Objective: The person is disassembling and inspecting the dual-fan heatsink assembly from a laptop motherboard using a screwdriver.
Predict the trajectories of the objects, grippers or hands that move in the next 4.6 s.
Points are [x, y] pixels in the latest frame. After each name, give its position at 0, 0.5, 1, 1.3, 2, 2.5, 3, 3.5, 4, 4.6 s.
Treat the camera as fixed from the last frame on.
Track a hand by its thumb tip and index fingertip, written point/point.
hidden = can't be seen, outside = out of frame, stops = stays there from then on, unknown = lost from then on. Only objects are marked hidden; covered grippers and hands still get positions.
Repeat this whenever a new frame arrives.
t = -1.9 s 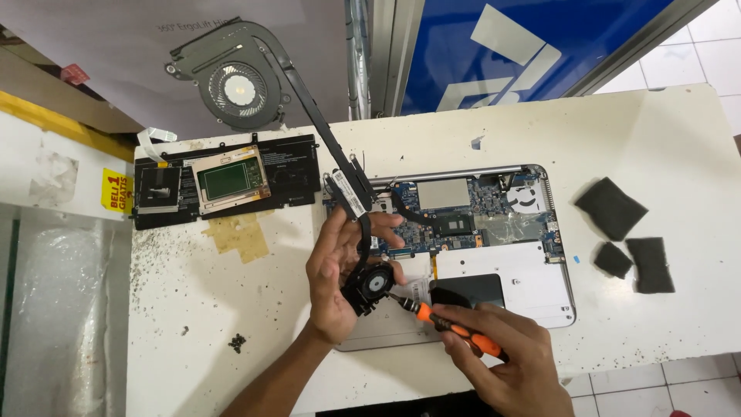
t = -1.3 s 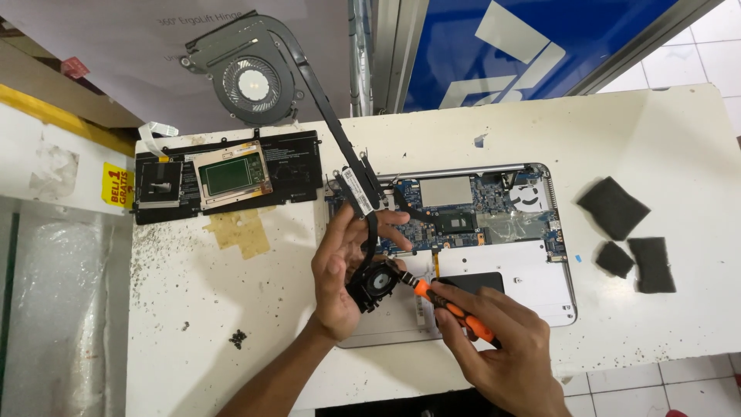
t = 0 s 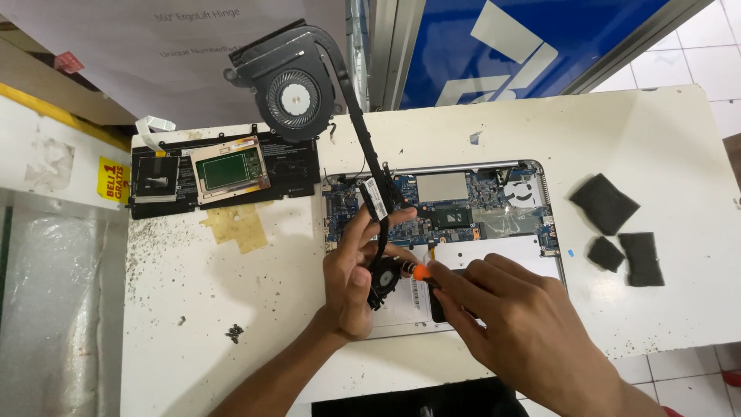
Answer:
left hand: [361, 270]/[369, 201] [359, 271]/[375, 201] [365, 277]/[384, 203] [366, 275]/[382, 203] [367, 273]/[383, 201] [361, 270]/[376, 199] [365, 269]/[383, 200] stops
right hand: [441, 292]/[429, 269] [440, 303]/[436, 279] [445, 308]/[435, 279] [437, 303]/[445, 291] [433, 307]/[433, 280] [424, 319]/[440, 254] [441, 295]/[443, 274] [442, 296]/[445, 257] [443, 300]/[442, 268] [441, 294]/[450, 245]

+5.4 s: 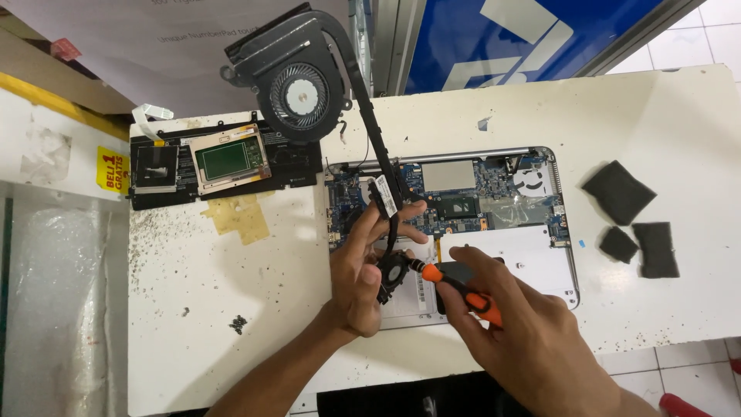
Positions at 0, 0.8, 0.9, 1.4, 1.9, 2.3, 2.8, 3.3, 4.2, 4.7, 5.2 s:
black dual-fan heatsink assembly: [386, 171] [382, 170] [383, 170] [385, 169] [384, 168] [386, 170] [384, 169] [381, 166] [358, 154] [356, 151] [376, 151]
orange and black screwdriver: [459, 290] [456, 291] [457, 291] [456, 289] [458, 286] [459, 286] [462, 286] [468, 290] [490, 320] [454, 323] [455, 293]
left hand: [369, 268]/[387, 195] [369, 266]/[389, 192] [370, 265]/[391, 193] [373, 262]/[387, 192] [371, 261]/[383, 191] [374, 264]/[393, 194] [372, 265]/[394, 191] [371, 261]/[380, 192] [360, 244]/[363, 177] [362, 243]/[355, 184] [395, 246]/[390, 223]
right hand: [442, 299]/[455, 254] [435, 303]/[452, 254] [435, 306]/[454, 253] [449, 300]/[451, 272] [438, 298]/[454, 251] [444, 297]/[459, 247] [452, 297]/[458, 270] [460, 297]/[460, 274] [529, 319]/[461, 331] [459, 335]/[431, 329] [456, 297]/[442, 282]

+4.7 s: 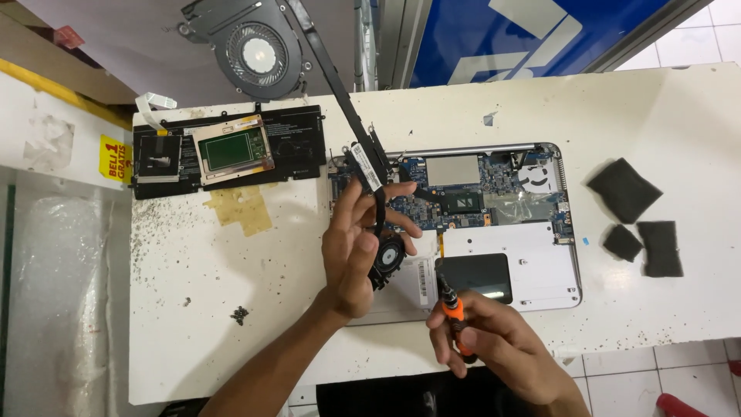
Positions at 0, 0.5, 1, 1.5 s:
black dual-fan heatsink assembly: [361, 141] [381, 142] [397, 143] [389, 144]
orange and black screwdriver: [456, 317] [458, 288] [453, 288] [471, 295]
left hand: [365, 235]/[360, 175] [399, 239]/[394, 215] [413, 243]/[427, 237] [420, 252]/[426, 251]
right hand: [462, 330]/[433, 323] [459, 291]/[445, 277] [450, 288]/[433, 273] [443, 301]/[441, 293]

